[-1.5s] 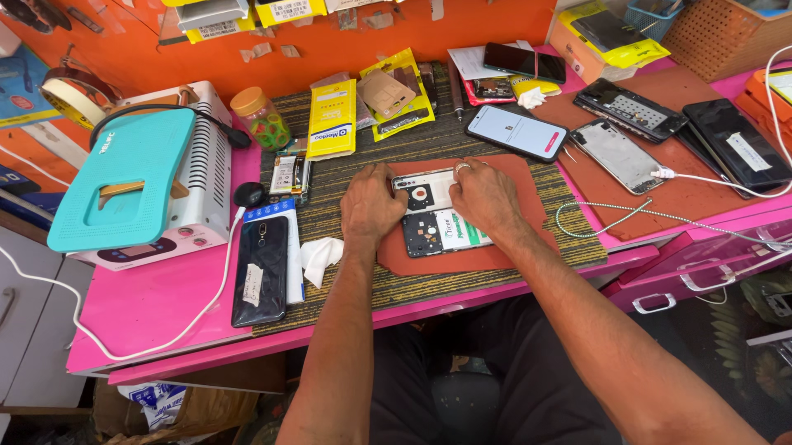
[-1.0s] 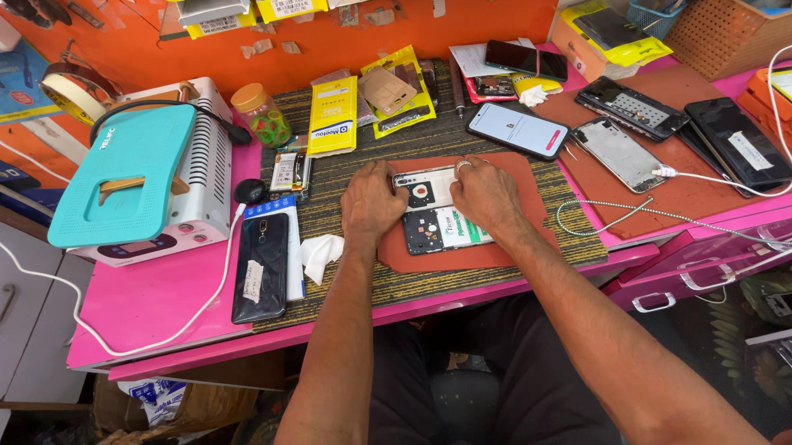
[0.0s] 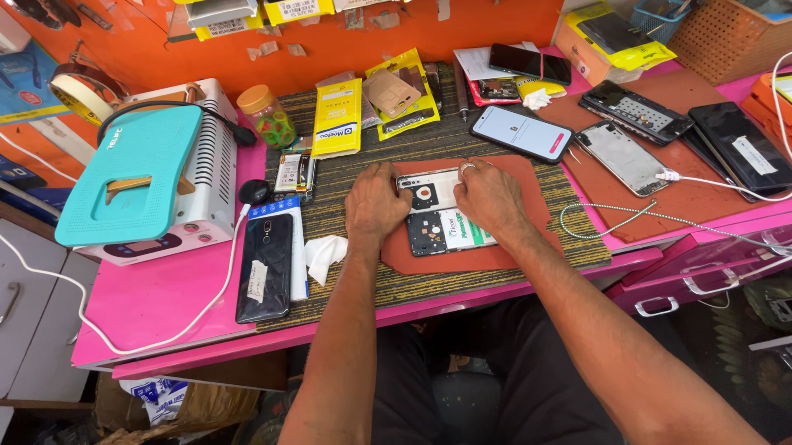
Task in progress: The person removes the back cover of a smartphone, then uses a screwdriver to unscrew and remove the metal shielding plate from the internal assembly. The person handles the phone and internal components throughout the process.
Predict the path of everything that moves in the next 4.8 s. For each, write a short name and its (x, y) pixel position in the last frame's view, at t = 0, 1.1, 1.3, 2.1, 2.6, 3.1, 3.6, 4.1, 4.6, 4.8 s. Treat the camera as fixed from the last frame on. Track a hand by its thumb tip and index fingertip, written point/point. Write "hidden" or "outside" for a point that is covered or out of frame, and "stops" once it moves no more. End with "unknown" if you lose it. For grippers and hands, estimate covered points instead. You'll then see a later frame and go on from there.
red-capped precision screwdriver: hidden hidden (544, 172) hidden hidden hidden hidden hidden hidden (416, 158)
white phone back cover: (438, 189) (438, 190) (439, 189) (446, 189) (433, 189) (426, 191) (429, 190) (422, 192) (435, 191) (423, 189)
right hand: (462, 185)/(465, 179) (462, 184)/(465, 180) (461, 180)/(465, 177) (496, 174)/(503, 174) (446, 199)/(457, 192) (435, 197)/(446, 184) (436, 193)/(439, 190) (428, 205)/(438, 185) (417, 189)/(416, 161) (410, 181)/(413, 142)

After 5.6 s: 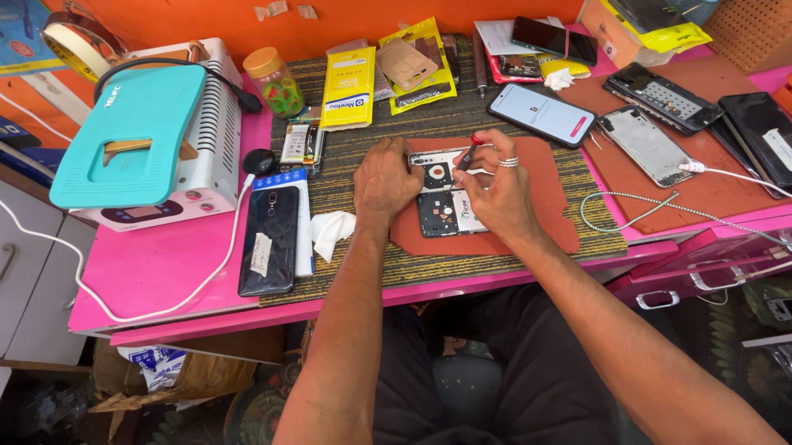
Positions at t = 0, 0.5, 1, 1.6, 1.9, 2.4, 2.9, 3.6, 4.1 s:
red-capped precision screwdriver: (467, 158) (460, 160) (461, 156) (471, 152) (464, 164) (463, 173) (457, 169) stops
right hand: (457, 173)/(479, 133) (457, 175)/(468, 135) (456, 174)/(472, 129) (466, 168)/(487, 116) (457, 181)/(472, 139) (448, 193)/(464, 153) (448, 189)/(463, 148) stops

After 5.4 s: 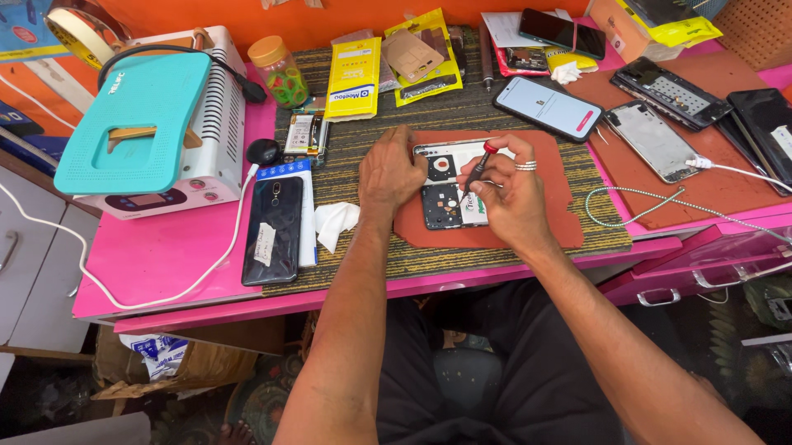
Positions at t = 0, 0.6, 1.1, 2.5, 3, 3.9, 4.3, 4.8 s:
red-capped precision screwdriver: (476, 171) (472, 184) (466, 184) (464, 181) (465, 180) (452, 170) (431, 179) (430, 174)
right hand: (473, 186)/(491, 144) (469, 201)/(483, 160) (449, 203)/(466, 162) (454, 200)/(470, 159) (455, 202)/(467, 157) (447, 188)/(464, 145) (427, 198)/(437, 153) (426, 193)/(431, 150)

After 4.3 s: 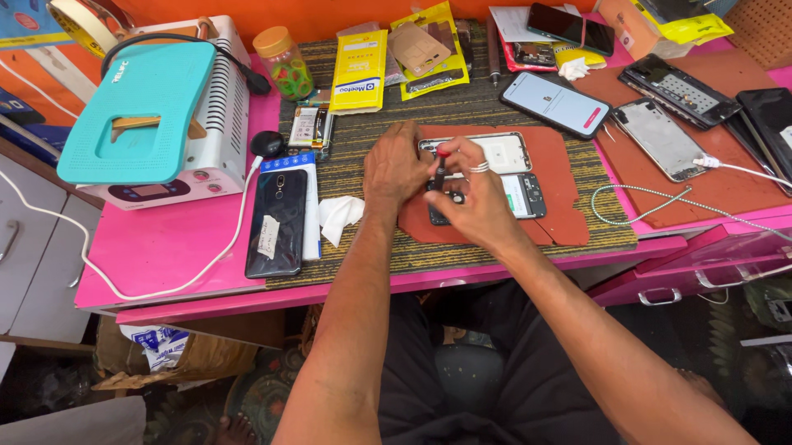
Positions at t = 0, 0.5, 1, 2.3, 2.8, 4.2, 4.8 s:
red-capped precision screwdriver: (438, 174) (436, 169) (444, 166) (450, 170) (484, 129) (467, 161) (478, 128)
white phone back cover: (475, 155) (476, 156) (475, 155) (473, 155) (468, 161) (471, 158) (459, 161)
left hand: (423, 153)/(415, 141) (421, 154)/(415, 143) (422, 153)/(416, 140) (421, 153)/(413, 142) (446, 160)/(439, 148) (424, 149)/(428, 142) (432, 165)/(430, 165)
right hand: (433, 193)/(445, 148) (433, 188)/(438, 144) (434, 189)/(448, 144) (448, 184)/(459, 147) (474, 132)/(518, 104) (458, 165)/(495, 131) (467, 133)/(505, 98)

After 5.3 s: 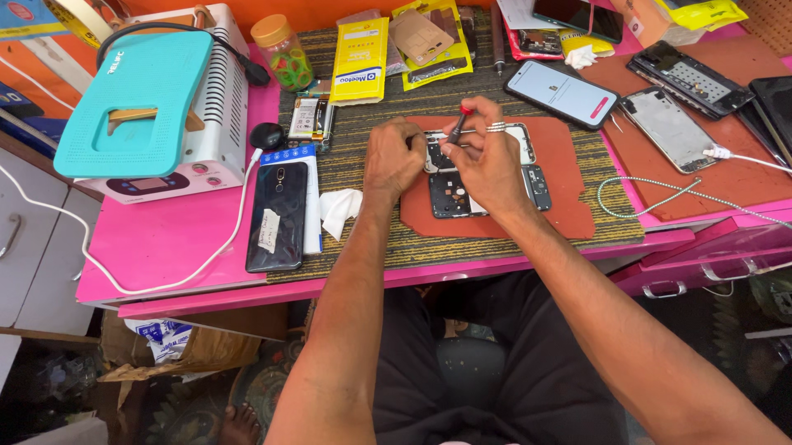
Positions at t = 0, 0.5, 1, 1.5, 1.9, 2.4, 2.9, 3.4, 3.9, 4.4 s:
red-capped precision screwdriver: (457, 130) (447, 135) (441, 133) (447, 128) (443, 130) (443, 129) (449, 132) (493, 116) (495, 126) (499, 128)
left hand: (416, 136)/(422, 138) (409, 128)/(417, 133) (414, 131)/(417, 135) (414, 134)/(420, 136) (412, 138)/(420, 141) (427, 155)/(427, 152) (429, 172)/(432, 164) (433, 173)/(434, 171) (432, 177)/(424, 168) (424, 162)/(439, 159)
right hand: (446, 147)/(466, 104) (437, 150)/(449, 109) (434, 153)/(444, 108) (439, 147)/(450, 101) (430, 153)/(444, 109) (432, 150)/(447, 101) (447, 148)/(459, 99) (483, 131)/(519, 86) (487, 138)/(524, 94) (491, 138)/(529, 96)

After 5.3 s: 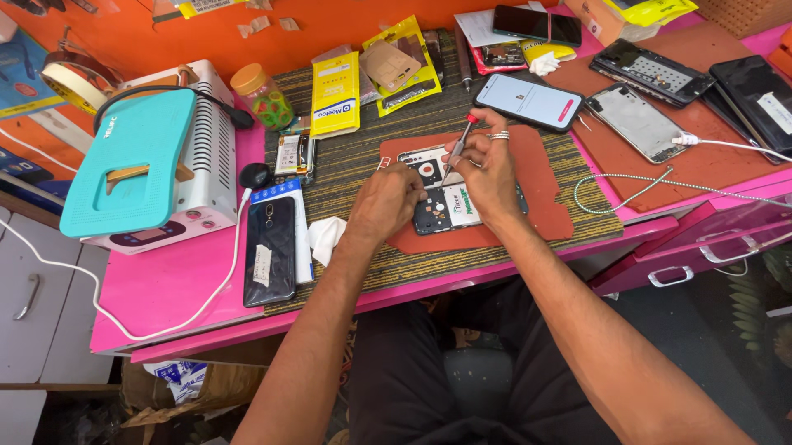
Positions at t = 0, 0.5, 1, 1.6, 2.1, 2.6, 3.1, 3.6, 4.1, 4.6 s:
red-capped precision screwdriver: (458, 148) (454, 150) (459, 148) (466, 149) (466, 148) (466, 147) (460, 145) (452, 174) (436, 188) (421, 190)
left hand: (424, 194)/(416, 191) (421, 182)/(423, 178) (426, 187)/(435, 184) (436, 191)/(440, 187) (438, 192)/(435, 187) (413, 178)/(407, 174) (404, 195)/(403, 195) (404, 197)/(402, 198) (405, 194)/(400, 196) (413, 193)/(401, 198)
right hand: (452, 159)/(473, 113) (453, 163)/(468, 116) (456, 160)/(477, 115) (462, 158)/(486, 113) (462, 155)/(490, 112) (462, 156)/(488, 113) (451, 155)/(480, 115) (443, 188)/(456, 150) (426, 200)/(435, 161) (416, 201)/(419, 165)

